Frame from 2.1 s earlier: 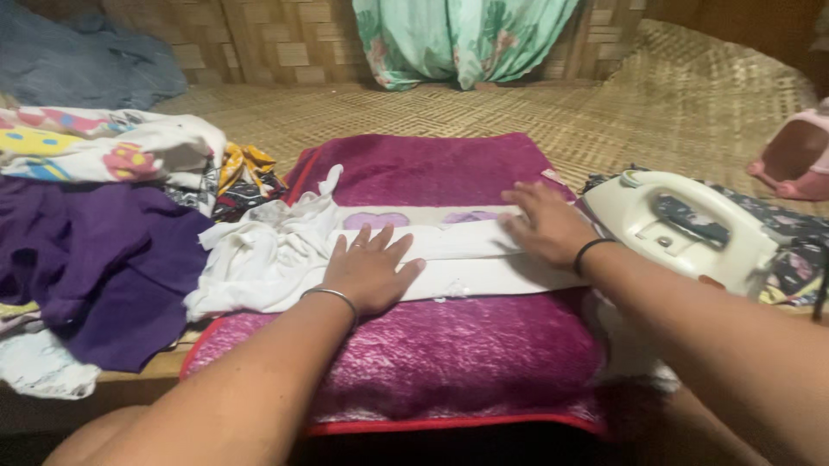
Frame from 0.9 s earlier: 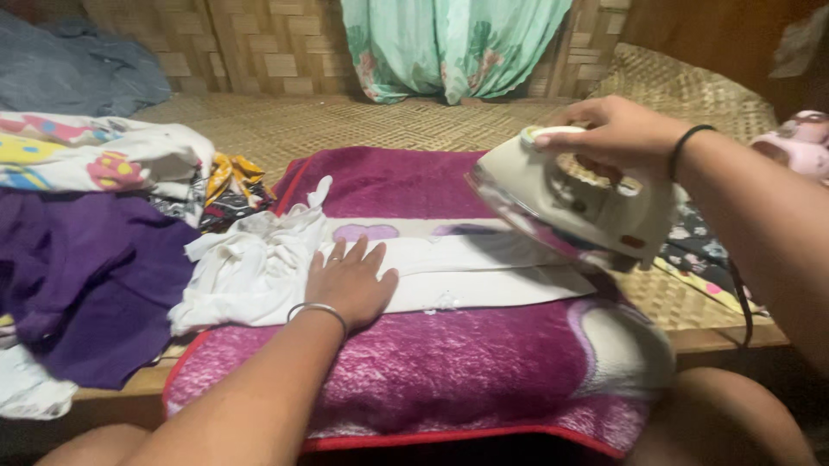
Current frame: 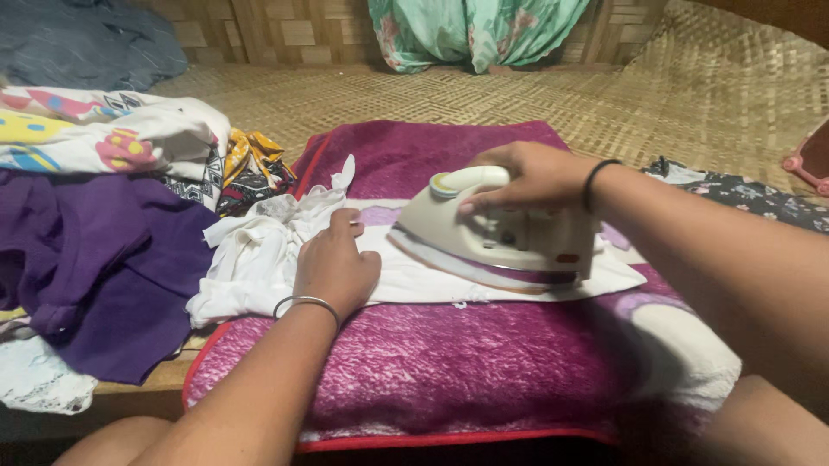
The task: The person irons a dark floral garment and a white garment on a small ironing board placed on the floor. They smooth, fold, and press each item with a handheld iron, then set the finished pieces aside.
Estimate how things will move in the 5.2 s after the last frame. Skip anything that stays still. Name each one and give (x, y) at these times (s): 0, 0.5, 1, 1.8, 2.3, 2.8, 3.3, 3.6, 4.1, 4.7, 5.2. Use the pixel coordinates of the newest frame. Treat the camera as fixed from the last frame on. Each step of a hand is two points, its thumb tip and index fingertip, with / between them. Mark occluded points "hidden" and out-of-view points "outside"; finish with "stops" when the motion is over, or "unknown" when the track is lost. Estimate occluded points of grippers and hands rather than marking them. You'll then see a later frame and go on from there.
cream clothes iron: (499, 233) (504, 241) (605, 248) (591, 231) (596, 221) (612, 238) (595, 210) (605, 217) (614, 227) (601, 240) (571, 218)
left hand: (369, 253)/(354, 215) (356, 256)/(359, 221) (419, 240)/(420, 216) (462, 249)/(442, 219) (462, 251)/(447, 223) (435, 235)/(432, 234) (444, 231)/(442, 224) (445, 234)/(445, 231) (438, 223)/(428, 224) (405, 232)/(402, 231) (431, 250)/(420, 225)
right hand: (462, 213)/(462, 182) (447, 207)/(483, 185) (555, 210)/(582, 196) (546, 192)/(575, 191) (558, 188)/(589, 190) (563, 204)/(585, 207) (544, 176)/(570, 172) (550, 196)/(576, 192) (564, 208)/(582, 196) (557, 222)/(566, 208) (542, 199)/(573, 176)

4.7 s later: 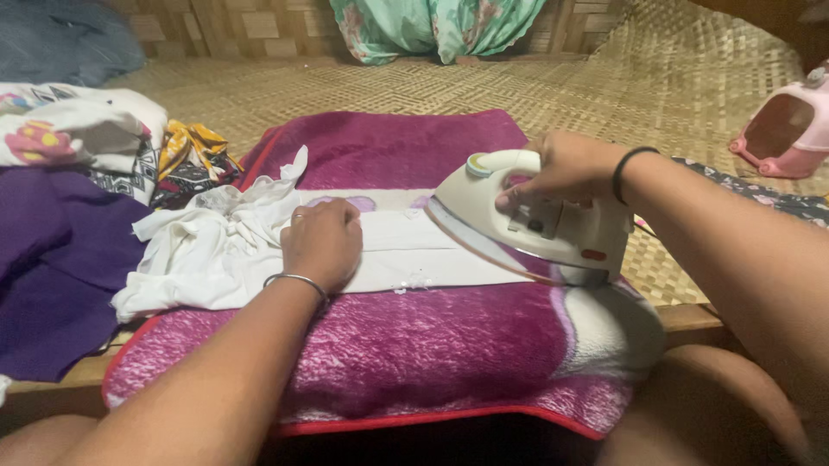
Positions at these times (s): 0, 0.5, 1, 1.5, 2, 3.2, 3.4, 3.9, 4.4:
cream clothes iron: (534, 221) (508, 201) (582, 209) (653, 227) (659, 222) stops
white garment: (324, 254) (324, 254) (324, 254) (324, 254) (324, 254) (320, 254) (322, 254) (314, 242) (390, 250)
left hand: (352, 222)/(351, 221) (378, 240)/(369, 214) (377, 241)/(370, 214) (379, 242)/(372, 214) (380, 241)/(371, 213) (384, 241)/(376, 212) (383, 243)/(375, 215) (380, 255)/(368, 221) (502, 269)/(486, 227)
right hand: (503, 206)/(514, 191) (491, 182)/(524, 158) (554, 183)/(604, 179) (618, 180)/(659, 135) (524, 199)/(517, 175) (517, 213)/(552, 214) (503, 226)/(537, 228) (519, 202)/(540, 200) (605, 154)/(629, 143)

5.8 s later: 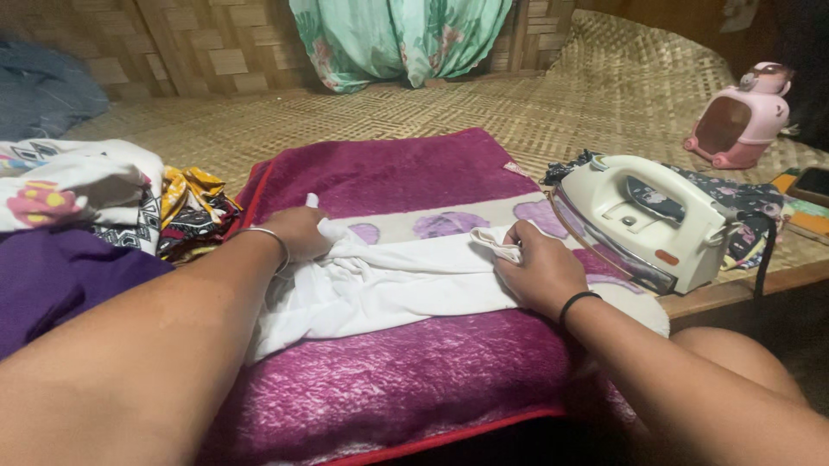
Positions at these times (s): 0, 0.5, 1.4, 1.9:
white garment: (376, 280) (365, 286) (420, 282) (361, 269)
left hand: (321, 248)/(327, 218) (242, 305)/(262, 277) (381, 228)/(389, 218) (264, 244)/(287, 253)
right hand: (498, 259)/(511, 247) (487, 260)/(499, 248) (535, 142)/(543, 143) (368, 207)/(377, 179)

